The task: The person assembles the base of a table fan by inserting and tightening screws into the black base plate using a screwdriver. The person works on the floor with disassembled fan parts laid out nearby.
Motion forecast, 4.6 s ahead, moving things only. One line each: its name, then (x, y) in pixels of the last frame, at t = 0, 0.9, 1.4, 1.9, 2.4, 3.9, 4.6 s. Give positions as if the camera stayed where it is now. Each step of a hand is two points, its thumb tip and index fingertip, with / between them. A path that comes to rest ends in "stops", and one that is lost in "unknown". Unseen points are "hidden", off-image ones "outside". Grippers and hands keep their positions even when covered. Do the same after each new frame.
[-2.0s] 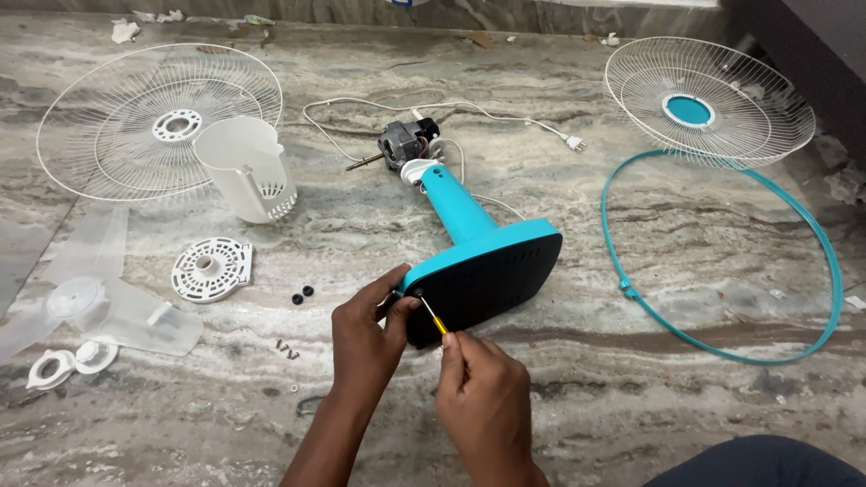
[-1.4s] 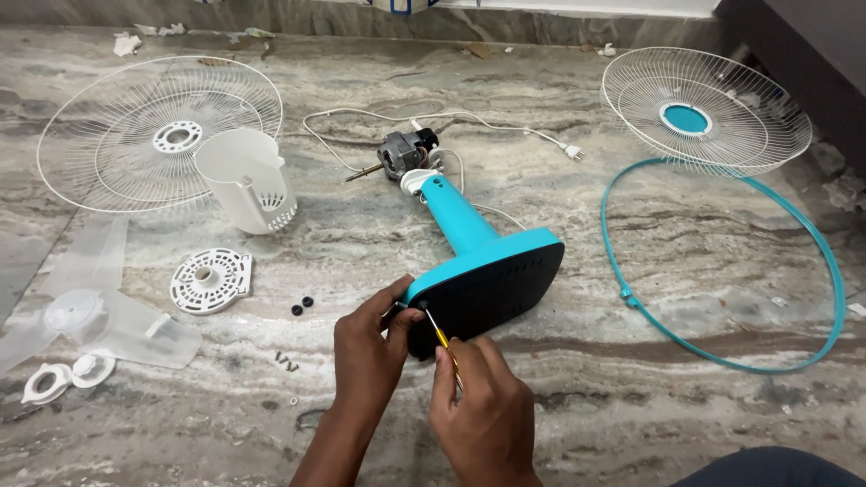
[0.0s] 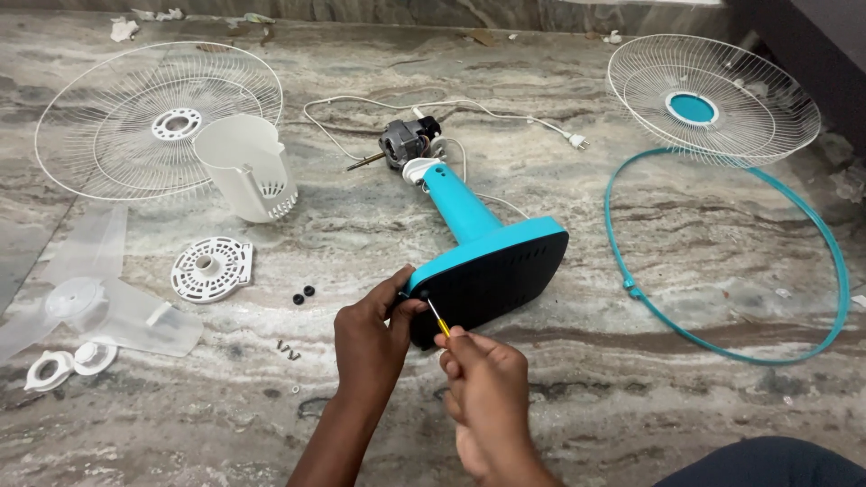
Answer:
turquoise fan stand with black base plate and motor: (474, 245) (474, 245) (474, 246) (476, 245) (480, 246) (449, 252) (452, 249)
yellow-handled screwdriver: (444, 327) (456, 344) (442, 325) (456, 346) (470, 308) (474, 332) (465, 378)
left hand: (418, 300)/(409, 267) (416, 298)/(409, 266) (419, 299)/(409, 268) (421, 300)/(411, 267) (424, 310)/(417, 262) (382, 299)/(367, 258) (311, 367)/(301, 364)
right hand: (458, 336)/(440, 347) (462, 325)/(448, 339) (445, 331)/(444, 341) (461, 331)/(449, 344) (433, 310)/(458, 295) (459, 341)/(466, 335) (474, 400)/(471, 387)

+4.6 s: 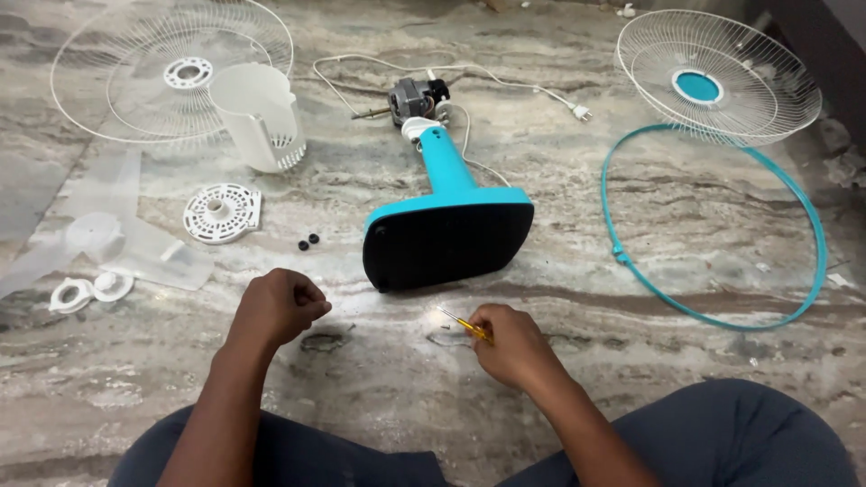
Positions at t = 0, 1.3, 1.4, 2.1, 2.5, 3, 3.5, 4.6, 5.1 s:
yellow-handled screwdriver: (465, 325) (446, 334) (446, 335) (441, 337) (441, 339) (439, 340) (439, 340) (488, 287) (487, 288)
black rubber foot: (303, 245) (318, 243) (319, 243) (353, 321) (352, 316) hidden hidden (438, 306) (441, 307)
left hand: (326, 308)/(317, 306) (319, 255)/(312, 248) (321, 250)/(314, 242) (356, 336)/(355, 325) (357, 334)/(353, 323) (350, 312)/(342, 307) (346, 310)/(344, 312) (451, 317)/(438, 304) (442, 311)/(441, 294)
right hand: (472, 344)/(470, 333) (449, 346)/(450, 345) (448, 346)/(449, 344) (445, 350)/(446, 344) (443, 350)/(445, 344) (443, 353)/(444, 346) (443, 353)/(445, 346) (453, 301)/(451, 307) (451, 305)/(451, 307)

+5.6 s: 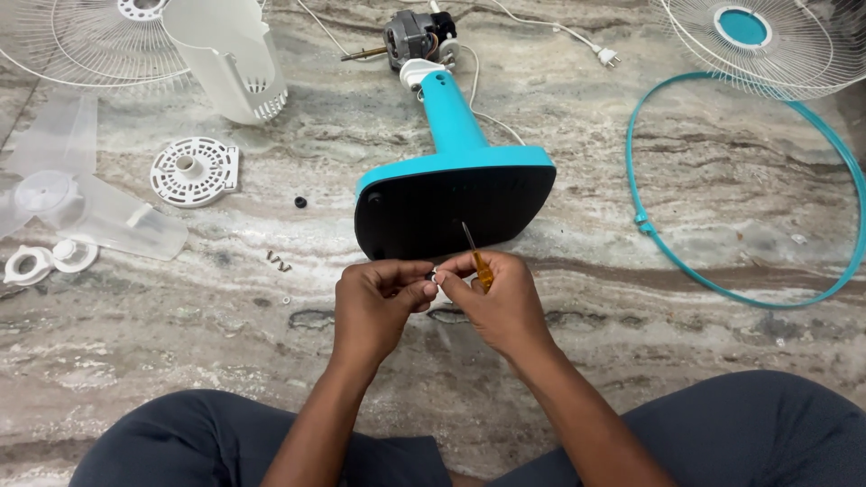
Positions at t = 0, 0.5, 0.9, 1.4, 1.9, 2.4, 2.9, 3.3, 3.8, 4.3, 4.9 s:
yellow-handled screwdriver: (478, 260) (483, 259) (478, 261) (474, 261) (473, 268) (494, 268) (478, 268) (473, 272) (461, 287) stops
small metal washer: (434, 276) (436, 272) (436, 274) (426, 273) (417, 272) stops
left hand: (433, 281)/(430, 265) (434, 282)/(437, 264) (432, 281)/(432, 264) (442, 284)/(445, 266) (413, 273)/(420, 261) stops
right hand: (438, 275)/(441, 278) (441, 276)/(441, 271) (442, 278)/(438, 274) (445, 282)/(454, 277) (462, 272)/(476, 233) (456, 247)/(442, 258) (442, 266)/(449, 266) (436, 272)/(445, 268) (434, 291)/(433, 277) stops

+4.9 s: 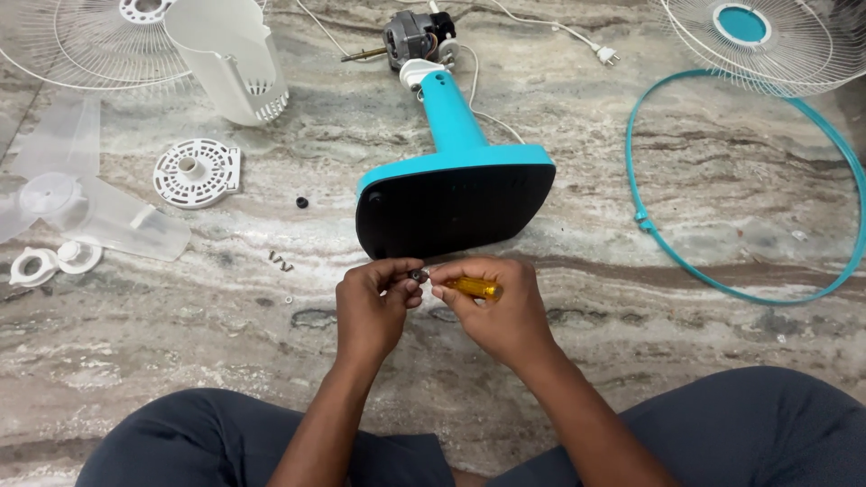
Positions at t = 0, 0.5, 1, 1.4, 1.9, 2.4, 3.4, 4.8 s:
yellow-handled screwdriver: (465, 284) (463, 282) (461, 288) (459, 291) (455, 292) (459, 287) (454, 276) (477, 258)
black rubber foot: (417, 276) (418, 277) (415, 277) (413, 278) (415, 276) (416, 276) (335, 284) (433, 272)
left hand: (410, 279)/(418, 263) (410, 279)/(420, 263) (407, 278)/(417, 262) (404, 278)/(413, 260) (407, 279)/(415, 262) (409, 279)/(416, 265) (340, 293)/(329, 279) (427, 264)/(434, 282)
right hand: (436, 290)/(433, 277) (434, 289)/(433, 275) (431, 293)/(430, 280) (430, 297)/(428, 280) (432, 296)/(428, 281) (434, 290)/(429, 276) (456, 294)/(449, 293) (449, 268)/(452, 268)

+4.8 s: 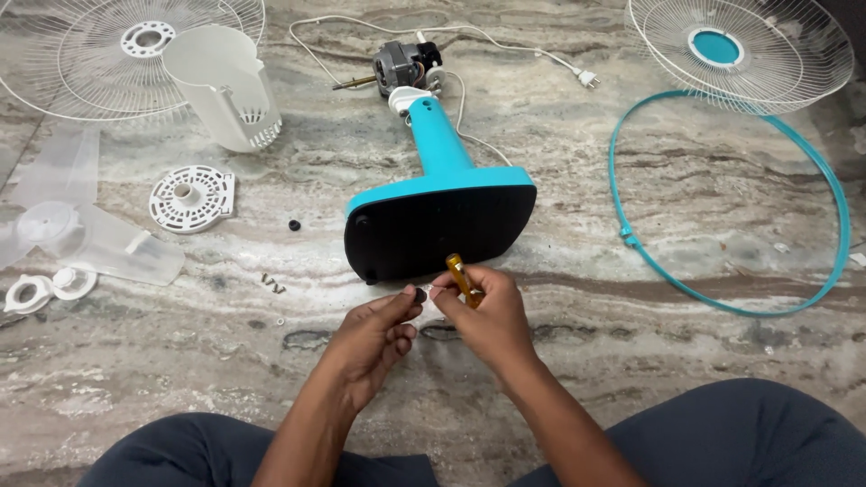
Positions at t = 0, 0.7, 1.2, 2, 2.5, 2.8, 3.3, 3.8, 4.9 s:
turquoise fan stand with black base plate and motor: (441, 187) (441, 187) (441, 187) (441, 187) (441, 187) (441, 187) (441, 187) (441, 187) (401, 215)
yellow-handled screwdriver: (463, 280) (459, 280) (454, 284) (457, 285) (458, 284) (457, 286) (456, 286) (470, 278) (520, 263)
black rubber foot: (419, 295) (418, 295) (417, 296) (418, 297) (421, 288) (425, 288) (427, 284) (442, 272) (489, 245)
left hand: (413, 288)/(421, 305) (416, 293)/(424, 307) (419, 292)/(427, 308) (423, 296)/(430, 303) (422, 299)/(425, 292) (421, 297)/(423, 288) (413, 292)/(412, 285) (374, 259)/(320, 215) (293, 258)/(279, 220)
right hand: (434, 291)/(438, 291) (427, 294)/(431, 292) (426, 294)/(433, 289) (427, 304)/(434, 299) (422, 299)/(433, 295) (428, 300)/(430, 292) (427, 296)/(431, 292) (437, 283)/(440, 275) (481, 255)/(485, 243)

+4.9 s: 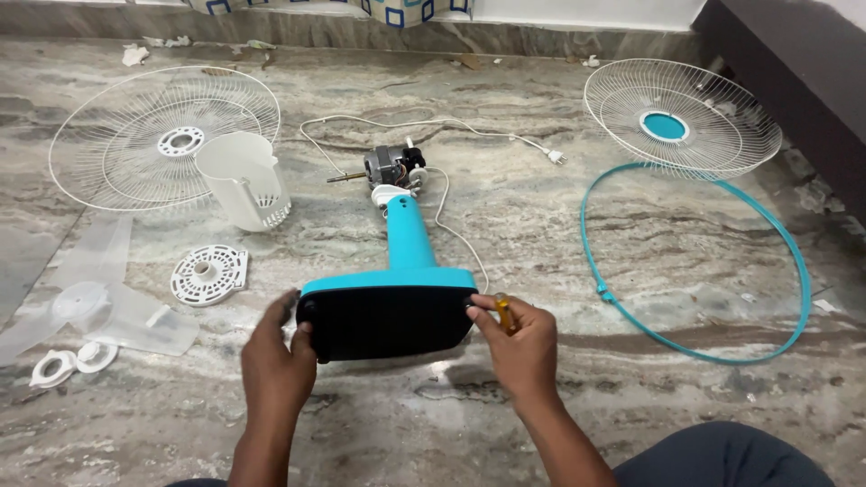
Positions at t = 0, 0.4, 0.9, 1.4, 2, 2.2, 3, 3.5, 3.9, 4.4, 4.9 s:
turquoise fan stand with black base plate and motor: (398, 277) (398, 260) (394, 249) (392, 250) (392, 251) (391, 252) (394, 251) (395, 243) stops
yellow-handled screwdriver: (506, 315) (506, 308) (488, 308) (493, 302) (492, 295) (490, 288) (499, 336) (480, 310) stops
black rubber foot: (470, 303) (474, 285) (460, 268) (457, 266) (457, 267) (464, 257) stops
small metal screw: hidden hidden (459, 284) (459, 282) (459, 281) (458, 279) (458, 279) (456, 265) stops
left hand: (303, 320)/(291, 287) (438, 291)/(432, 242) (448, 293)/(435, 251) (450, 289)/(434, 252) (449, 286)/(436, 252) (448, 287)/(435, 253) (450, 284)/(435, 251) (449, 272)/(432, 241) stops
right hand: (470, 310)/(475, 298) (474, 299)/(477, 290) (467, 298)/(464, 286) (467, 293)/(468, 285) (464, 289)/(472, 285) (468, 288)/(469, 285) (500, 351)/(508, 333) (477, 317)/(481, 309) stops

